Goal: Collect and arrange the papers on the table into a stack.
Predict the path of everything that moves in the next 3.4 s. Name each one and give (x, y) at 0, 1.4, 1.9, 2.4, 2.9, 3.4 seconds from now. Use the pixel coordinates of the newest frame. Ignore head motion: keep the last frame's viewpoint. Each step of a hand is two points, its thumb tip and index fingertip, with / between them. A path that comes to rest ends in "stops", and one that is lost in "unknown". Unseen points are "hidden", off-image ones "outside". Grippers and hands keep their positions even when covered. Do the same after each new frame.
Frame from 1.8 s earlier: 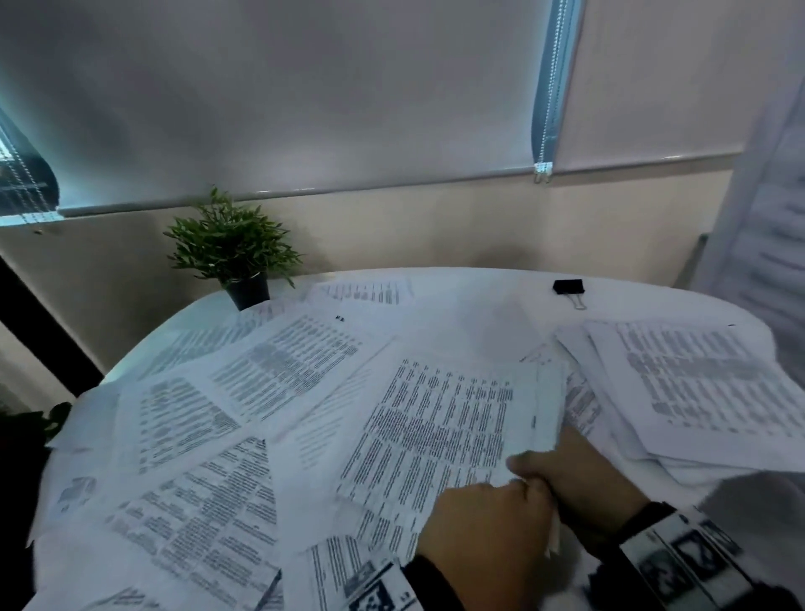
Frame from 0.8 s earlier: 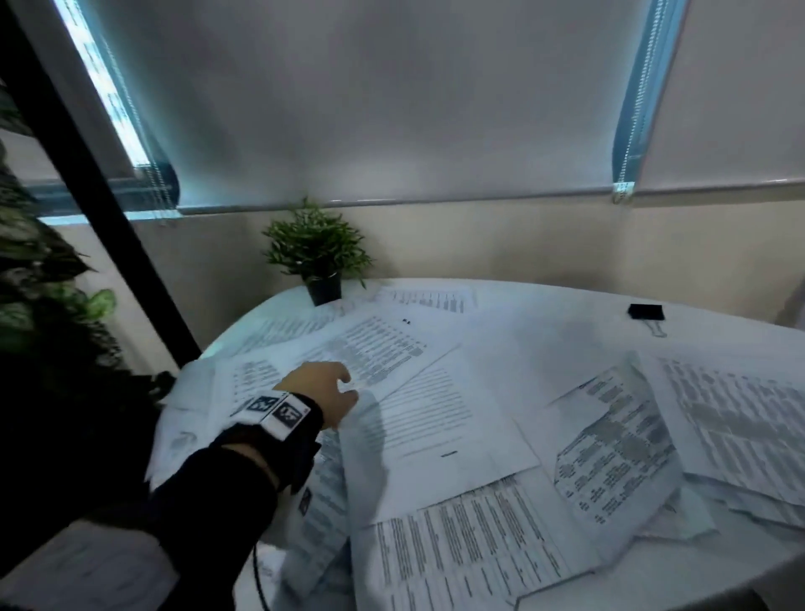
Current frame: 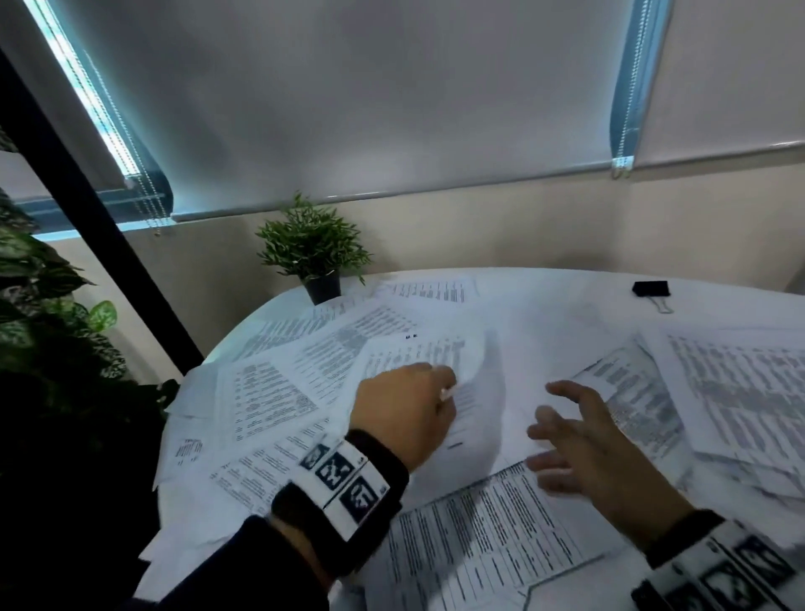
letter sheet with one paragraph: (468, 435) (468, 435) hidden hidden hidden (558, 460)

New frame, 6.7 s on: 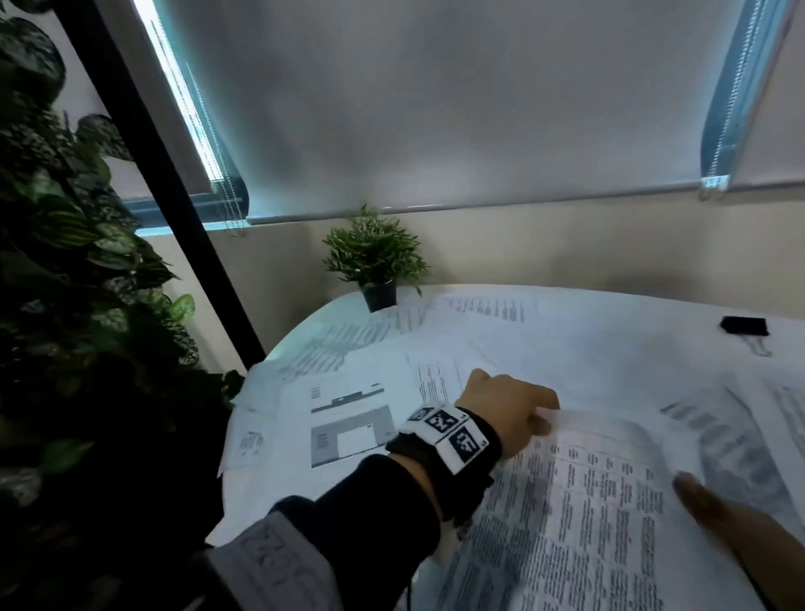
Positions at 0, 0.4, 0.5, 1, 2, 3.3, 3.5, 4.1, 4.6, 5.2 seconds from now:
sheet with screenshots: (352, 422) hidden hidden hidden (353, 419) (375, 454) (382, 451) (372, 464) (382, 436) (678, 515)

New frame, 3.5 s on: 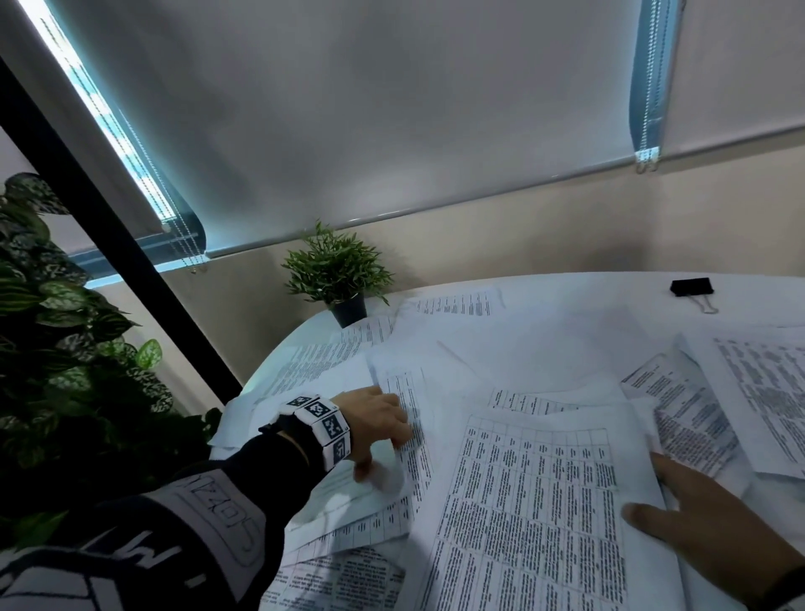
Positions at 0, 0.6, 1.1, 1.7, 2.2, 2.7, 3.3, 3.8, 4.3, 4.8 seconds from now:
sheet with screenshots: (346, 472) (338, 488) (335, 460) (579, 496) (655, 443) outside outside outside stops
printed table sheet: hidden hidden hidden hidden hidden (555, 357) (555, 357) (540, 359) (562, 336) (637, 422)
printed table sheet: hidden hidden hidden (346, 427) (346, 427) (346, 427) (346, 427) (346, 427) (364, 437) (382, 448)
left hand: (366, 477)/(396, 439) (369, 472)/(399, 439) (354, 352)/(360, 346) (448, 390)/(447, 378) (505, 364)/(474, 337) (459, 365)/(463, 360) (439, 418)/(434, 414) (530, 413)/(553, 391) (489, 278)/(497, 282) (407, 506)/(404, 433)
right hand: (615, 507)/(604, 463) (614, 517)/(603, 484) (627, 517)/(603, 479) (643, 505)/(645, 469) (687, 373)/(683, 351) outside outside (642, 453)/(634, 432) (648, 416)/(726, 323) (682, 413)/(708, 384)

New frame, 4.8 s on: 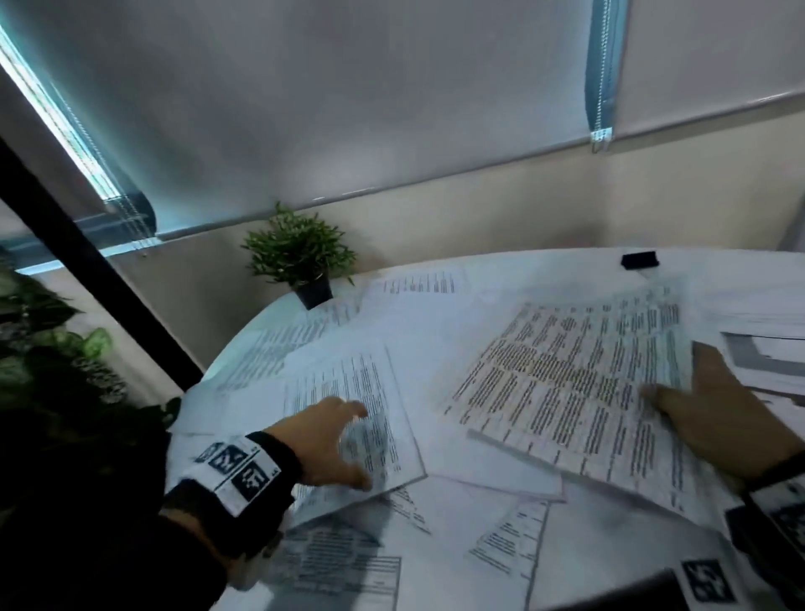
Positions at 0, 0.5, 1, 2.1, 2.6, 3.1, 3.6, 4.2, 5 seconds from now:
printed table sheet: (585, 384) (539, 453) (613, 554) hidden hidden hidden hidden hidden hidden
printed table sheet: (346, 422) (376, 395) (571, 436) hidden (527, 222) hidden hidden hidden hidden
sheet with text paragraphs: hidden (258, 419) (258, 419) (474, 416) (526, 350) (525, 317) (648, 336) (772, 354) (772, 354)
printed table sheet: (465, 441) hidden hidden hidden hidden hidden (479, 415) (488, 416) (478, 260)
left hand: (371, 476)/(369, 407) (372, 424)/(385, 414) (405, 416)/(383, 392) (534, 448)/(508, 445) (450, 356)/(382, 318) (451, 329)/(439, 318) (447, 420)/(369, 396) (462, 460)/(425, 392) (426, 276)/(424, 276)
right hand: (624, 373)/(647, 346) (583, 412)/(573, 397) (588, 448)/(616, 410) (523, 446)/(521, 432) (589, 384)/(620, 285) (628, 387)/(614, 350) unknown

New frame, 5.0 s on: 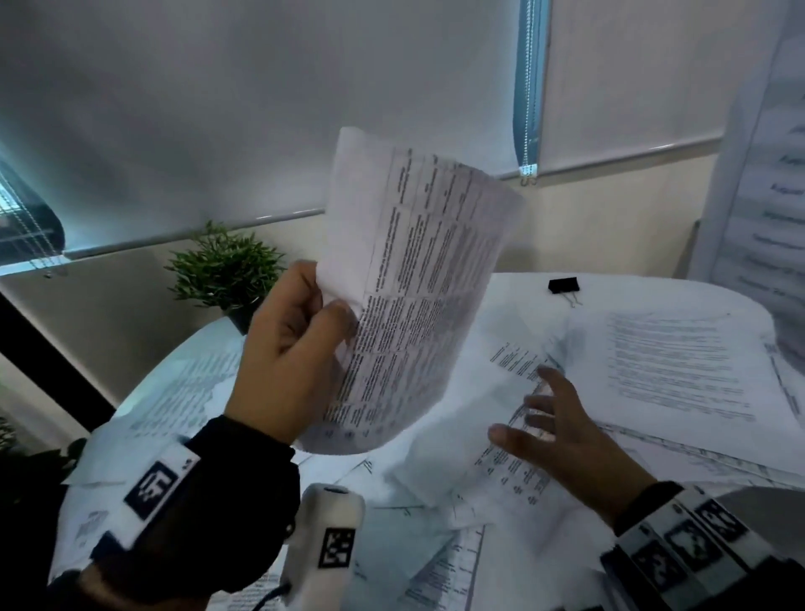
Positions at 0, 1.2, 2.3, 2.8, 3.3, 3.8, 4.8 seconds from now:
printed table sheet: (402, 296) (663, 313) (588, 530) (592, 537) (591, 532) (580, 531) hidden
printed table sheet: hidden (402, 381) (539, 430) (537, 435) (537, 433) (523, 430) hidden
printed table sheet: hidden hidden (363, 386) (360, 369) (377, 366) (371, 274) (583, 414)
left hand: (354, 310)/(351, 310) (333, 359)/(335, 361) (331, 418)/(316, 395) (373, 410)/(359, 397) (432, 423)/(404, 397) (310, 327)/(320, 327) (446, 419)/(416, 417)
right hand: (485, 430)/(527, 354) (711, 356)/(721, 332) (596, 440)/(576, 413) (594, 441)/(583, 428) (596, 436)/(580, 417) (593, 438)/(564, 413) (643, 430)/(636, 398)

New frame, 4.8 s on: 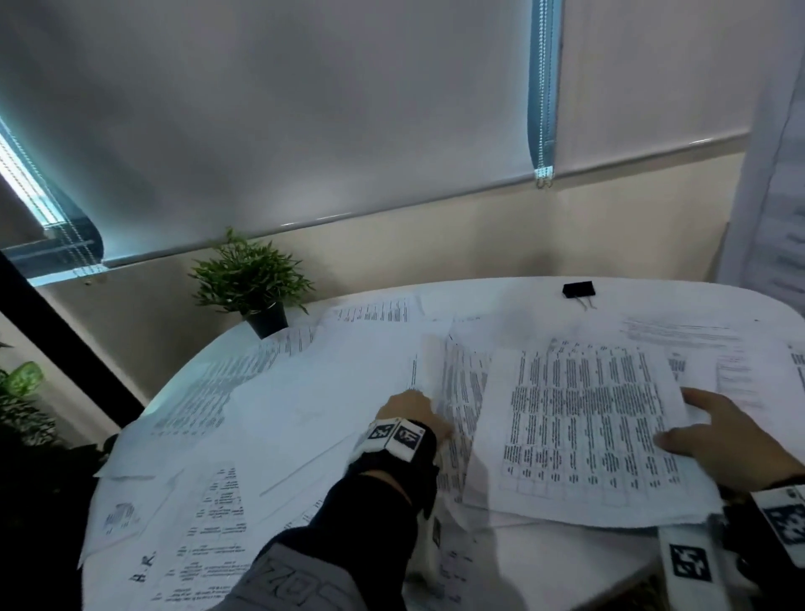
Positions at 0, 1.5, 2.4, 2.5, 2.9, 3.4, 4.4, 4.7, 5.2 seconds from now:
printed table sheet: (455, 397) (492, 392) (681, 382) (671, 375) (626, 343) stops
sheet with lines of text: (333, 384) (333, 384) (333, 384) (333, 384) (333, 384) (285, 413) (211, 415) (138, 446) (100, 503)
left hand: (449, 424)/(421, 421) (432, 391)/(392, 386) (349, 421)/(330, 410) (363, 419)/(348, 407) (203, 477)/(198, 484) (217, 483)/(216, 473) (178, 497)/(131, 439) (135, 467)/(115, 451) (46, 555)/(32, 524)
right hand: (654, 440)/(648, 406) (557, 415)/(549, 377) (781, 476)/outside unknown

